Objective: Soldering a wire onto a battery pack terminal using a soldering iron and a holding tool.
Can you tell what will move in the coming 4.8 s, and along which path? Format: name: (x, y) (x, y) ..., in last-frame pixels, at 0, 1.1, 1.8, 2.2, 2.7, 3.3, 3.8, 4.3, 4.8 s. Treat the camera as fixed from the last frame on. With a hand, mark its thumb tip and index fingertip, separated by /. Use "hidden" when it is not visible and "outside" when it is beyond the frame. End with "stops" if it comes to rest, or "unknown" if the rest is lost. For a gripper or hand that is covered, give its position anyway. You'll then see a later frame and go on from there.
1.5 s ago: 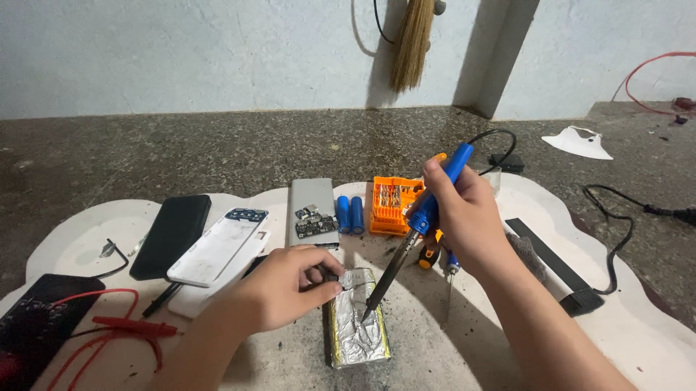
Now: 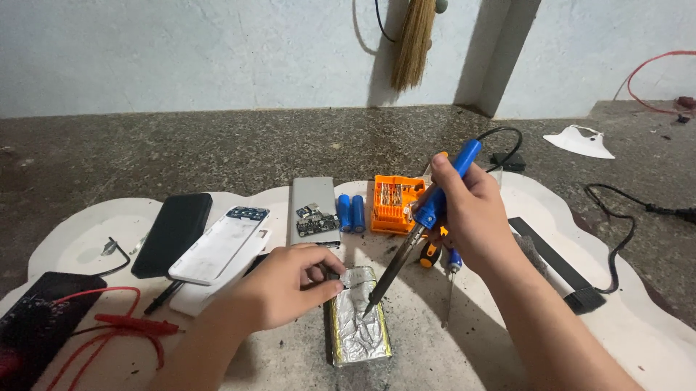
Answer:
blue-handled soldering iron: (426, 215) (413, 224) (419, 219) (426, 212) (427, 211) (433, 206) (436, 204) (434, 205) (429, 209)
right hand: (437, 157)/(436, 181) (417, 168)/(425, 193) (423, 165)/(425, 185) (430, 161)/(432, 180) (433, 158)/(436, 179) (446, 152)/(452, 178) (451, 150)/(451, 176) (446, 152)/(456, 184) (439, 155)/(445, 183)

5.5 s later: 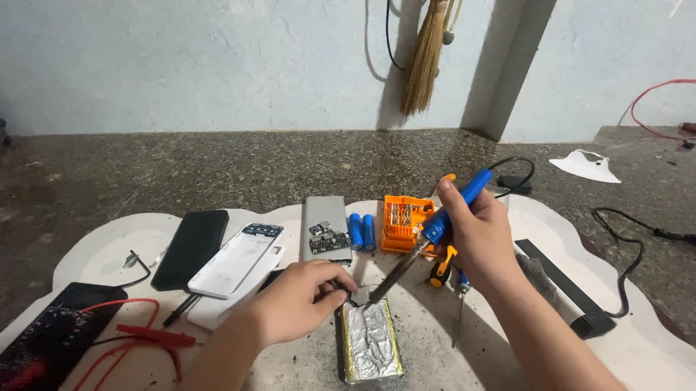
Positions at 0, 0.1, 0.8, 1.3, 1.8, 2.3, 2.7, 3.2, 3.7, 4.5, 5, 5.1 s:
blue-handled soldering iron: (433, 231) (428, 233) (434, 233) (443, 229) (433, 236) (421, 243) (417, 251) (438, 237) stops
right hand: (442, 182)/(446, 203) (438, 186)/(439, 205) (443, 182)/(445, 203) (449, 178)/(461, 205) (438, 185)/(441, 205) (426, 193)/(432, 211) (417, 201)/(431, 219) (443, 186)/(445, 204) (442, 186)/(452, 209) (439, 189)/(445, 205) stops

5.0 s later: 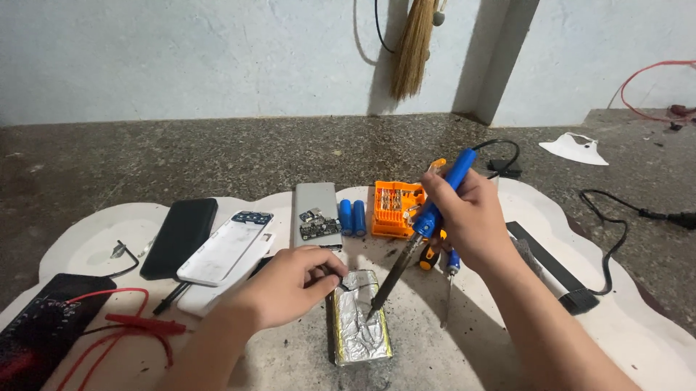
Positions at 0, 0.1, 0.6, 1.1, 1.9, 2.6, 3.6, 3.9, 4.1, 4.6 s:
left hand: (334, 282)/(346, 281) (334, 282)/(346, 281) (333, 283)/(346, 282) (334, 284)/(347, 283) (351, 376)/(351, 275) (348, 372)/(351, 274) stops

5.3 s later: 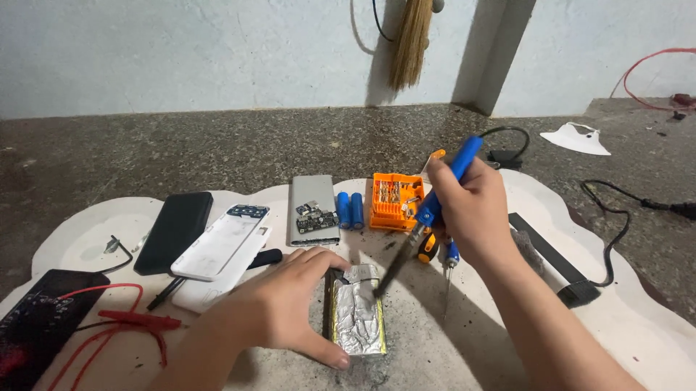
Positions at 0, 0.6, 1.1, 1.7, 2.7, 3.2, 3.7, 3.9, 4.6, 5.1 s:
blue-handled soldering iron: (427, 214) (424, 215) (424, 211) (423, 215) (437, 204) (449, 203) (416, 265) (402, 272) (398, 277) (398, 277)
silver foil battery pack: (356, 313) (355, 313) (355, 313) (355, 313) (354, 311) (353, 311) (353, 309) (348, 309) (350, 302) (352, 290)
left hand: (343, 366)/(349, 270) (341, 367)/(348, 271) (342, 364)/(348, 269) (343, 365)/(349, 271) (335, 336)/(342, 264) (365, 348)/(353, 235) (351, 361)/(362, 264) (348, 362)/(357, 270) (364, 361)/(365, 243) (363, 346)/(367, 247)
right hand: (433, 158)/(442, 184) (430, 159)/(441, 184) (428, 160)/(439, 185) (429, 160)/(441, 185) (453, 150)/(465, 179) (453, 152)/(454, 173) (383, 225)/(395, 225) (382, 234)/(397, 245) (429, 216)/(462, 249) (397, 221)/(425, 232)

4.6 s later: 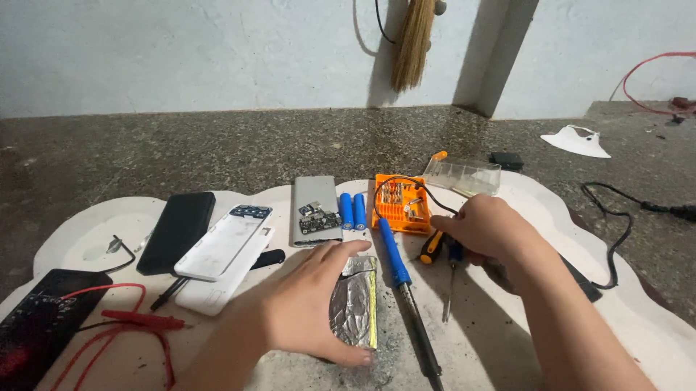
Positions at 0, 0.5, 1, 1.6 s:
silver foil battery pack: (353, 304) (356, 292) (351, 292) (350, 289)
orange and black screwdriver: (432, 248) (432, 248) (432, 258) (450, 272)
left hand: (368, 363)/(369, 245) (367, 348)/(371, 249) (367, 357)/(357, 260) (349, 341)/(371, 249)
right hand: (432, 218)/(465, 251) (400, 223)/(428, 234) (426, 234)/(439, 237) (447, 279)/(435, 260)

